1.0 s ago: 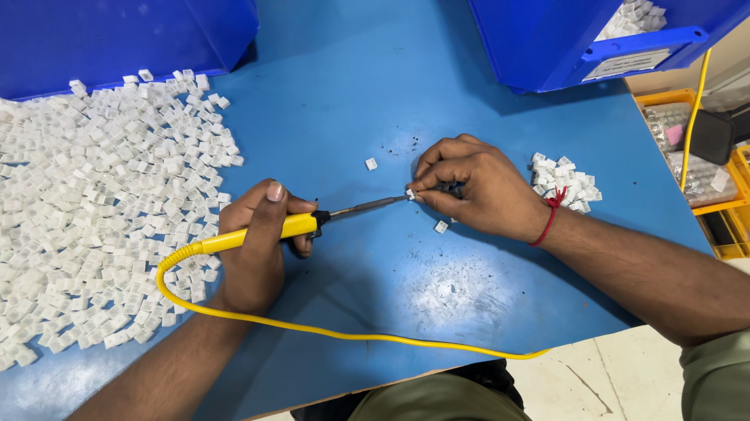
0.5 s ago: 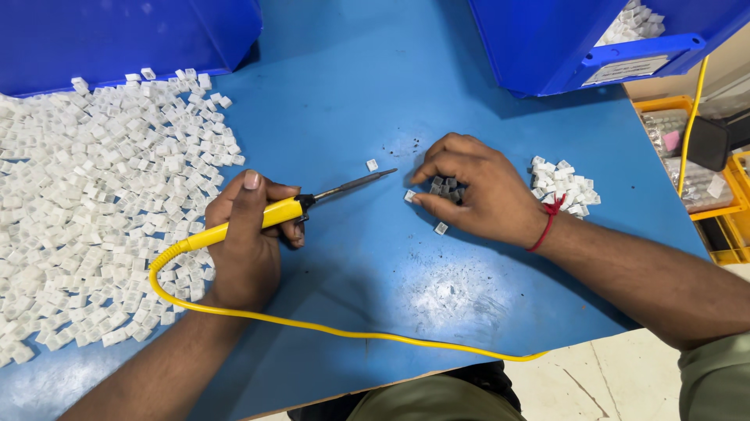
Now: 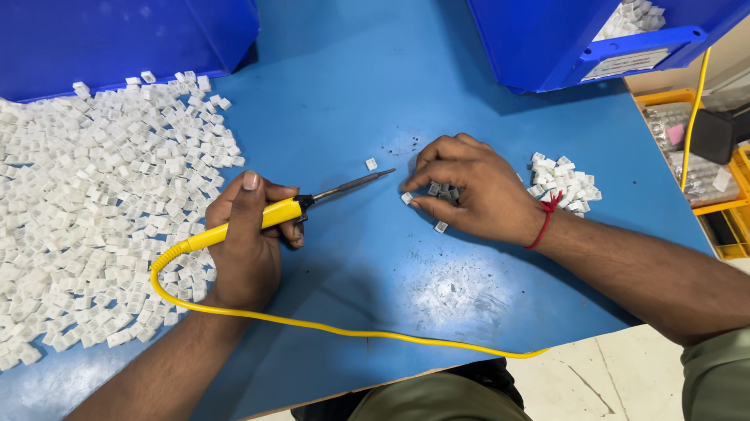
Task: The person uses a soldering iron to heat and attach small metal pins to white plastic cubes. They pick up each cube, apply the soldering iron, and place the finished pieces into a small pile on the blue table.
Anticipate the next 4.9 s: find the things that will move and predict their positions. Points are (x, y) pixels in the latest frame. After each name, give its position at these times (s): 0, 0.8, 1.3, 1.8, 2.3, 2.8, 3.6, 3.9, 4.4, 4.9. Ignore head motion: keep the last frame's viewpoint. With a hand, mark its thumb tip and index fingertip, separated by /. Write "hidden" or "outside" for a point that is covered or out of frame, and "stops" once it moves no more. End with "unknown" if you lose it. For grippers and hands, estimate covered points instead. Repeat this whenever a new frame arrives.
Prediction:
yellow soldering iron: (282, 210) (295, 224) (284, 215) (281, 210) (280, 211) (305, 228) (309, 231) (309, 231) (289, 213) (290, 213)
small white plastic cube: (407, 198) (410, 195) (408, 197) (379, 174) stops
small white plastic cube: (441, 226) (441, 226) (441, 226) (443, 218) (416, 199) (420, 198) (419, 199) (419, 198) (416, 200) (412, 201)
left hand: (248, 177)/(289, 199) (269, 189)/(306, 215) (253, 182)/(290, 204) (244, 178)/(285, 198) (245, 178)/(285, 199) (284, 194)/(314, 218) (292, 197)/(321, 222) (293, 198)/(320, 223) (257, 183)/(297, 204) (256, 182)/(298, 203)
right hand: (415, 209)/(413, 192) (422, 203)/(418, 194) (417, 208)/(421, 191) (446, 236)/(430, 206) (422, 212)/(416, 196) (427, 207)/(427, 199) (427, 207)/(426, 200) (427, 206)/(425, 199) (422, 211)/(420, 192) (424, 207)/(417, 196)

